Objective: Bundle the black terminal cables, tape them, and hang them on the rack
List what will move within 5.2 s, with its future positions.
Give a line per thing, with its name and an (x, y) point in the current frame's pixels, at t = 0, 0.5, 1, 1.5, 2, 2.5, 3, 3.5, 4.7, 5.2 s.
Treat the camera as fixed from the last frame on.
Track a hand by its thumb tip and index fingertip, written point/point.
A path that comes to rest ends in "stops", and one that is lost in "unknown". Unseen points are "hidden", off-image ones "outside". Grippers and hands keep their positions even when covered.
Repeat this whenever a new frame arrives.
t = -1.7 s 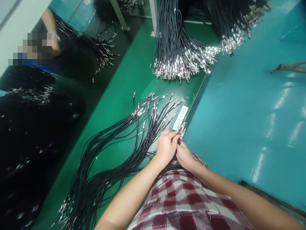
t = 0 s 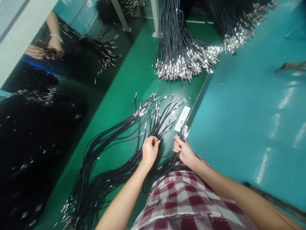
left hand: (158, 140)/(158, 142) (163, 137)/(164, 137) (165, 137)/(167, 137) (168, 131)/(168, 132) (172, 143)/(173, 143) (169, 140)/(171, 141) (158, 128)/(156, 127) (160, 142)/(158, 145) (142, 133)/(142, 132) (162, 158)/(163, 159)
right hand: (176, 136)/(175, 140) (179, 135)/(181, 144) (175, 138)/(174, 137) (174, 139)/(173, 144) (175, 138)/(173, 139) (176, 138)/(175, 139) (175, 137)/(173, 143) (171, 138)/(170, 138) (174, 136)/(174, 142) (174, 135)/(169, 136)

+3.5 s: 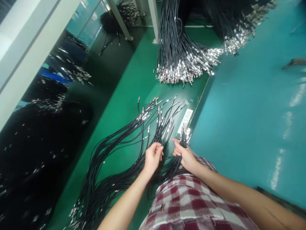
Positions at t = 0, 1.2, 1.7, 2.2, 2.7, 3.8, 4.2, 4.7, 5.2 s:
bundle of black terminal cables: (175, 164) (176, 163) (175, 162) (177, 164) (176, 165) (175, 162) (176, 162) (174, 160) (176, 157)
left hand: (164, 146)/(162, 148) (146, 137)/(146, 136) (166, 162)/(167, 163) (158, 167)/(161, 174) (159, 168)/(161, 173) (175, 145)/(172, 148) (166, 155)/(167, 161) (158, 144)/(158, 144) (174, 159)/(176, 160)
right hand: (174, 141)/(173, 142) (178, 139)/(178, 145) (177, 139)/(173, 139) (174, 142)/(176, 142) (175, 140)/(175, 141) (172, 141)/(174, 144) (179, 137)/(172, 140) (177, 138)/(180, 148) (176, 138)/(174, 143)

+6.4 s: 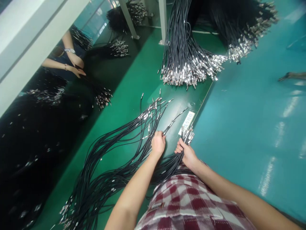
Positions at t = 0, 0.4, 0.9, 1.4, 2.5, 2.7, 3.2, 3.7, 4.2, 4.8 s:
bundle of black terminal cables: (176, 161) (175, 162) (179, 159) (181, 163) (175, 165) (175, 168) (175, 169) (175, 170) (174, 169) (176, 165)
left hand: (164, 137)/(164, 137) (152, 132)/(151, 133) (176, 151)/(176, 145) (174, 152)/(172, 142) (174, 142)/(174, 145) (152, 148)/(154, 148) (162, 160)/(162, 164) (168, 160)/(168, 164) (159, 156)/(158, 158) (164, 149)/(165, 151)
right hand: (179, 138)/(179, 144) (178, 137)/(179, 144) (177, 142)/(175, 141) (180, 145)/(178, 148) (178, 144)/(175, 147) (178, 144)/(178, 151) (172, 151)/(172, 147) (178, 153)/(176, 152) (175, 150)/(173, 147) (179, 146)/(178, 150)

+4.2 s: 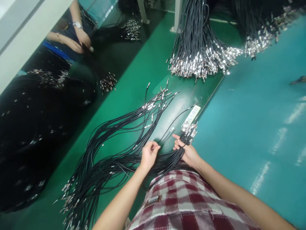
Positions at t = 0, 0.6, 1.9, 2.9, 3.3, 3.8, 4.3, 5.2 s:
left hand: (160, 145)/(159, 147) (165, 139)/(166, 141) (156, 136)/(155, 139) (163, 158)/(164, 163) (158, 130)/(159, 132) (155, 138)/(156, 139) (166, 138)/(168, 139) (154, 133)/(149, 129)
right hand: (177, 140)/(175, 137) (181, 137)/(180, 141) (177, 135)/(174, 133) (178, 136)/(175, 139) (179, 134)/(177, 138) (183, 134)/(179, 135) (178, 137)/(178, 139) (178, 136)/(177, 139)

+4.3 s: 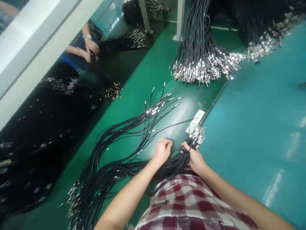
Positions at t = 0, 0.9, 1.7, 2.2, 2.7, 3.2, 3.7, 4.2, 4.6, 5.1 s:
bundle of black terminal cables: (179, 162) (177, 163) (178, 162) (178, 162) (177, 160) (177, 158) stops
left hand: (170, 143)/(172, 145) (158, 138)/(153, 134) (150, 148)/(150, 148) (184, 140)/(184, 142) (144, 121)/(144, 124) (159, 163)/(159, 168) (161, 138)/(163, 143) (162, 130)/(162, 133) (166, 148)/(166, 152) (146, 129)/(146, 131)
right hand: (182, 142)/(182, 145) (182, 142)/(181, 144) (182, 141)/(181, 143) (180, 141)/(181, 144) (182, 142)/(180, 145) (182, 140)/(181, 140) (181, 140)/(181, 141) (179, 139)/(180, 139) stops

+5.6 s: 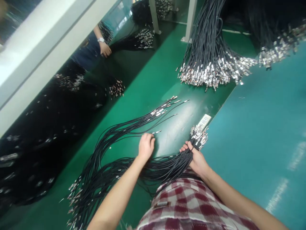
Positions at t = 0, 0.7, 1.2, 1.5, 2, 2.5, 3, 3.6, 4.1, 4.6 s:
bundle of black terminal cables: (182, 160) (179, 159) (182, 158) (178, 155) stops
left hand: (153, 140)/(154, 141) (172, 130)/(173, 132) (182, 141)/(184, 144) (161, 122)/(161, 122) (157, 160)/(156, 163) (149, 124)/(149, 125) (166, 144)/(166, 146) (174, 148)/(175, 153) (164, 129)/(166, 131) (156, 131)/(156, 129)
right hand: (187, 142)/(186, 144) (183, 142)/(182, 143) (183, 140)/(182, 141) (181, 136)/(182, 140) (182, 139)/(180, 140) (181, 138)/(182, 142) (181, 139)/(180, 139) (183, 141)/(183, 139) (183, 139)/(183, 141) (182, 138)/(183, 141)

